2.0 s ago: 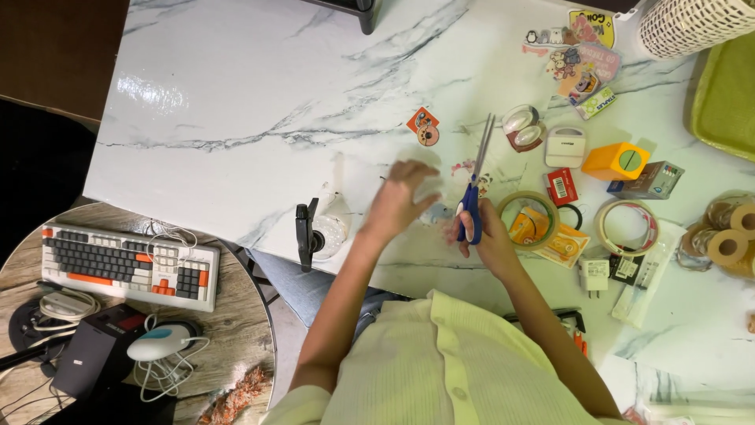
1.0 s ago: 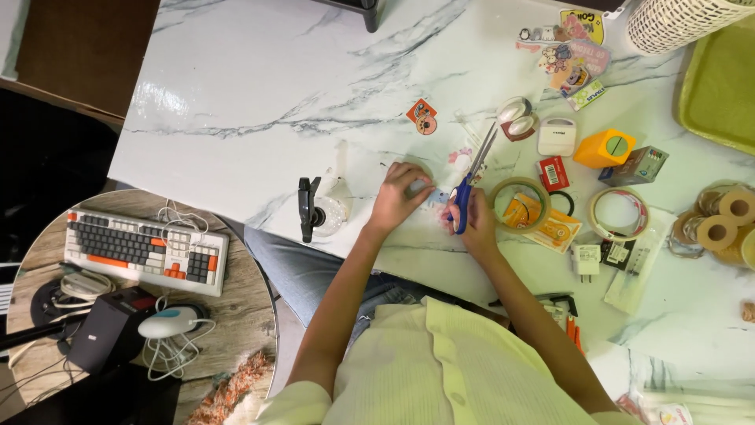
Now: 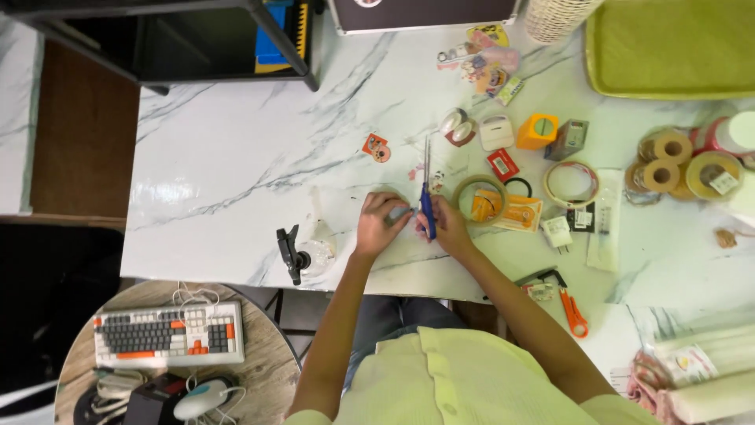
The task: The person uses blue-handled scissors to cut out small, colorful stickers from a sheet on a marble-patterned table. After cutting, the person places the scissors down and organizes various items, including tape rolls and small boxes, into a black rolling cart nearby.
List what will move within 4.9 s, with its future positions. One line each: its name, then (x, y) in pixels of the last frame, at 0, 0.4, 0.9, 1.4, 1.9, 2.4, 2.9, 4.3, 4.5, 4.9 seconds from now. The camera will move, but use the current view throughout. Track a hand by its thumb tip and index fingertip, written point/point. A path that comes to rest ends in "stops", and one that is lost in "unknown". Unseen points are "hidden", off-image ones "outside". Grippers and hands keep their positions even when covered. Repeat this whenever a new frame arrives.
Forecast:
blue-handled scissors: (426, 196) (436, 205) (443, 220) (459, 235) stops
pack of small clear tape rolls: (458, 128) (458, 128) (458, 128) (468, 145) (469, 175) (428, 147) (276, 138) (234, 43) (231, 41) (228, 47)
white corner punch: (495, 132) (495, 132) (495, 132) (495, 132) (509, 134) (464, 148) (357, 140) (255, 45) (258, 45) (259, 52)
left hand: (408, 215)/(404, 205) (408, 212)/(408, 203) (428, 190)/(430, 187) (471, 162)/(477, 137) (478, 184)/(474, 152) (438, 162)/(419, 143) (262, 137)/(270, 130) (236, 55)/(225, 45) (231, 52)/(217, 29) (237, 61)/(234, 50)
right hand: (420, 215)/(424, 207) (428, 221)/(432, 220) (455, 246)/(455, 234) (467, 271)/(473, 256) (495, 165)/(504, 145) (456, 163)/(468, 136) (352, 138)/(346, 130) (249, 23)/(248, 20) (257, 37)/(254, 22) (261, 45)/(256, 31)

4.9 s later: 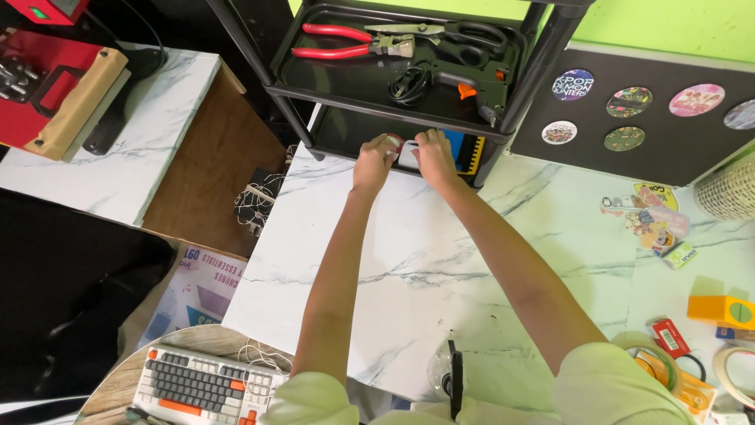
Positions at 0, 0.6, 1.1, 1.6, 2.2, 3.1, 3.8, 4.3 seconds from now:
orange box: (722, 311) (722, 311) (722, 311) (722, 311) (661, 306) (318, 161) (288, 72) (289, 71)
grey translucent box: (737, 334) (737, 334) (737, 334) (737, 334) (684, 306) (364, 157) (303, 62) (308, 56)
left hand: (392, 157)/(395, 149) (436, 217)/(441, 205) (574, 318)/(589, 308) (655, 337)/(682, 324) (639, 309)/(671, 286) (327, 174)/(311, 132) (285, 86)/(282, 42) (275, 79)/(280, 34)
right hand: (415, 151)/(417, 140) (439, 223)/(443, 200) (582, 328)/(597, 306) (682, 384)/(691, 376) (677, 317)/(706, 296) (361, 175)/(367, 135) (297, 89)/(298, 44) (306, 79)/(317, 30)

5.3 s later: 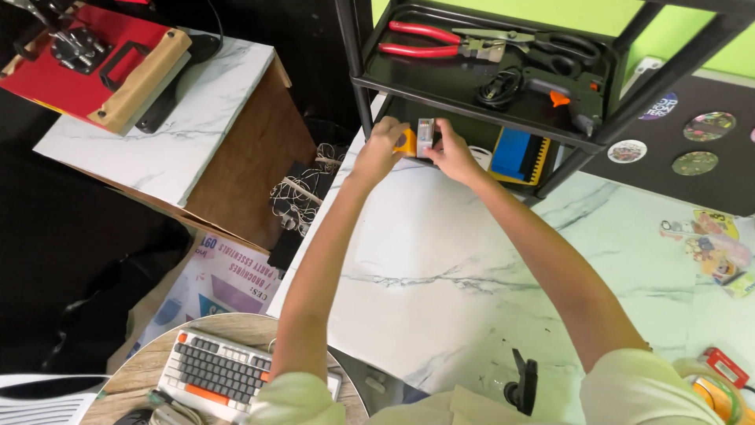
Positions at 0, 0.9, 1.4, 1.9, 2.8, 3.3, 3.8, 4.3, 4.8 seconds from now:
orange box: (406, 142) (409, 86) (415, 88) (422, 90) stops
grey translucent box: (426, 137) (427, 91) (418, 95) (438, 96) stops
clear spray bottle with black trigger: (511, 387) (511, 387) (511, 387) (511, 387) (511, 387) outside outside outside outside
tan tape roll with green core: (705, 394) (705, 394) (705, 394) (705, 394) (705, 394) (705, 394) (705, 394) (727, 368) (717, 345)
thin white tape roll: outside outside outside outside outside outside outside outside (711, 338)
left hand: (404, 155)/(408, 124) (421, 98)/(407, 79) (424, 104)/(412, 84) (465, 185)/(470, 155) (601, 334)/(606, 335) (754, 332)/(746, 295) (703, 367)/(724, 363) (701, 348)/(691, 330) (653, 308)/(666, 313)
right hand: (424, 151)/(433, 124) (421, 96)/(433, 87) (424, 92)/(426, 89) (459, 183)/(462, 161) (569, 408)/(561, 350) (702, 332)/outside outside outside (714, 374)/(722, 362)

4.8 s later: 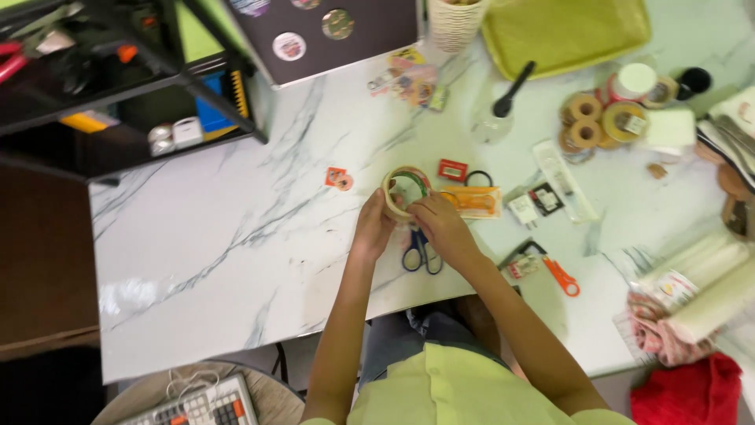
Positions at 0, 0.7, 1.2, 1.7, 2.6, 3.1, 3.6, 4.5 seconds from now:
tan tape roll with green core: (405, 197) (260, 228) (182, 126) (193, 118) (185, 136) stops
thin white tape roll: (407, 190) (249, 226) (173, 122) (186, 114) (180, 132) stops
small red staple box: (452, 170) (452, 170) (452, 170) (452, 170) (452, 170) (459, 183) (448, 189) (224, 240)
orange blister packet: (470, 202) (470, 202) (470, 202) (470, 202) (470, 202) (467, 226) (474, 220) (238, 219)
left hand: (376, 190)/(393, 184) (232, 230)/(249, 222) (171, 130)/(159, 124) (178, 111)/(173, 107) (373, 232)/(379, 219) (455, 208)/(465, 191) (446, 199)/(443, 187) (235, 236)/(227, 226)
right hand: (413, 220)/(410, 209) (278, 213)/(275, 204) (198, 120)/(203, 103) (193, 102)/(203, 101) (396, 225)/(401, 202) (476, 244)/(486, 211) (468, 235)/(494, 216) (259, 232)/(249, 202)

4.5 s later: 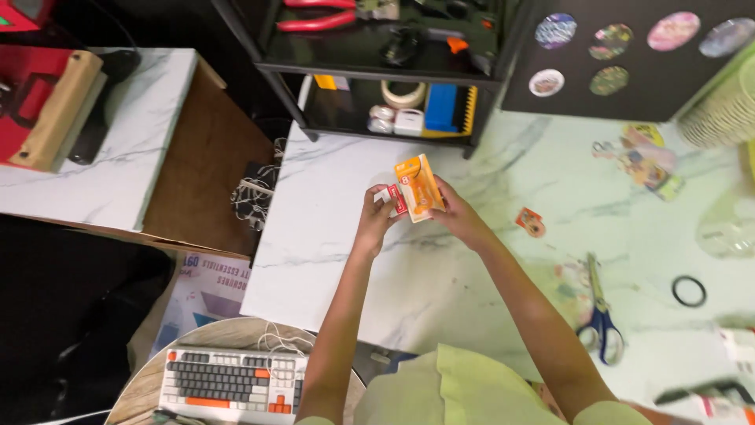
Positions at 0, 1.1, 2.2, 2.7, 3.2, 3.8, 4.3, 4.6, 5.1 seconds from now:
small red staple box: (392, 199) (327, 128) hidden (372, 87) stops
orange blister packet: (419, 187) (324, 111) (340, 113) (350, 115) stops
white USB charger plug: (737, 348) (737, 348) (737, 348) (737, 348) (737, 348) (737, 348) (739, 380) (723, 376) (684, 349)
small pink and white box: (721, 405) (721, 405) (721, 405) (721, 405) (721, 405) (721, 405) outside outside outside
left hand: (394, 200)/(388, 187) (336, 140)/(323, 125) (357, 127)/(351, 112) (422, 206)/(427, 189) (564, 307)/(581, 291) (679, 396)/(704, 390) (708, 380)/(747, 385) (694, 377)/(735, 378) (685, 349)/(684, 346)
right hand: (428, 208)/(429, 175) (343, 129)/(339, 108) (372, 97)/(375, 98) (429, 209)/(428, 186) (579, 312)/(599, 287) outside/(717, 419) outside outside (747, 378)/outside

